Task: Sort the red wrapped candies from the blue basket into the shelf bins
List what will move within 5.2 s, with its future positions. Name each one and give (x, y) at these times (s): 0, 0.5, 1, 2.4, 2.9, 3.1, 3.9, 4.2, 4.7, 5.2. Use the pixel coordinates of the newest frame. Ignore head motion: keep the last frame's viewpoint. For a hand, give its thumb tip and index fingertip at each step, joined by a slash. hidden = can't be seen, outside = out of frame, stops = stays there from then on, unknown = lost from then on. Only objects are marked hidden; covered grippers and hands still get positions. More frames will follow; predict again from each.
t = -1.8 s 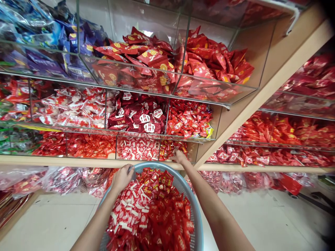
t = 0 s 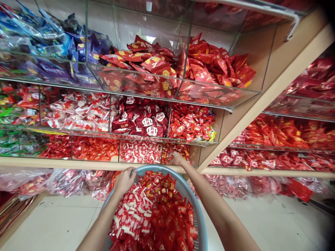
right hand: (171, 163)/(168, 159) (171, 157)/(173, 155) (176, 163)/(177, 158) (165, 182)/(163, 176) (161, 178)/(158, 172) (156, 180)/(151, 175) (165, 188)/(162, 180) (162, 191)/(162, 188) (161, 194)/(161, 198) (169, 171)/(171, 176)

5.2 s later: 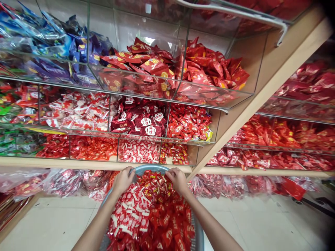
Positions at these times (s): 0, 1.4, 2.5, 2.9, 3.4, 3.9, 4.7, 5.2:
right hand: (168, 171)/(169, 175) (163, 157)/(162, 153) (162, 157)/(165, 157) (177, 148)/(179, 151) (167, 170)/(170, 172) (164, 170)/(168, 176) (178, 163)/(180, 170) (167, 168)/(166, 164)

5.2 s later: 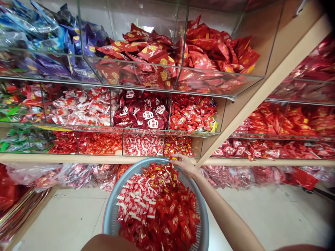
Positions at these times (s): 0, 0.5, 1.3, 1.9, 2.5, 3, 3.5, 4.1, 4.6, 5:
blue plastic basket of candies: (155, 211) (155, 211) (155, 202) (156, 200) (156, 203) (156, 203) (157, 204) (158, 204) (158, 204) (157, 208)
right hand: (171, 160)/(170, 157) (162, 166)/(161, 162) (175, 149)/(177, 147) (169, 151)/(178, 147) (168, 147)/(176, 150) (173, 150)/(176, 149) (173, 150)/(175, 147) (168, 150)/(171, 148) (171, 146)/(173, 148) (166, 164)/(166, 162)

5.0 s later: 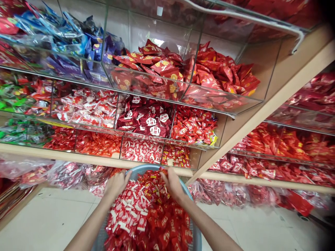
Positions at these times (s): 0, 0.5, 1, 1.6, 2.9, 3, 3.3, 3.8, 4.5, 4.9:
right hand: (163, 172)/(163, 170) (144, 190)/(145, 186) (162, 173)/(162, 172) (153, 185)/(153, 183) (159, 180)/(158, 179) (163, 172)/(163, 171) (167, 156)/(169, 160) (161, 158)/(166, 159) (170, 156)/(171, 156) (168, 177)/(167, 174)

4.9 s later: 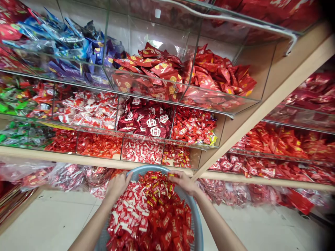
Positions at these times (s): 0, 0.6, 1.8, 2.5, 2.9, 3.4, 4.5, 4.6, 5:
right hand: (169, 177)/(167, 174) (162, 181)/(163, 178) (154, 191)/(149, 185) (149, 193)/(147, 180) (174, 150)/(174, 147) unknown

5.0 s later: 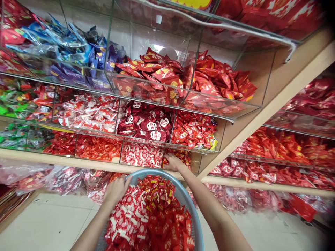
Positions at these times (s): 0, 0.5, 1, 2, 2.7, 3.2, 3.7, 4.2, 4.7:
right hand: (165, 168)/(164, 157) (168, 157)/(167, 156) (176, 150)/(176, 153) (166, 182)/(163, 183) (147, 191)/(141, 186) (155, 170)/(153, 167) (146, 179)/(143, 174) (168, 165)/(172, 158) (166, 167)/(168, 157)

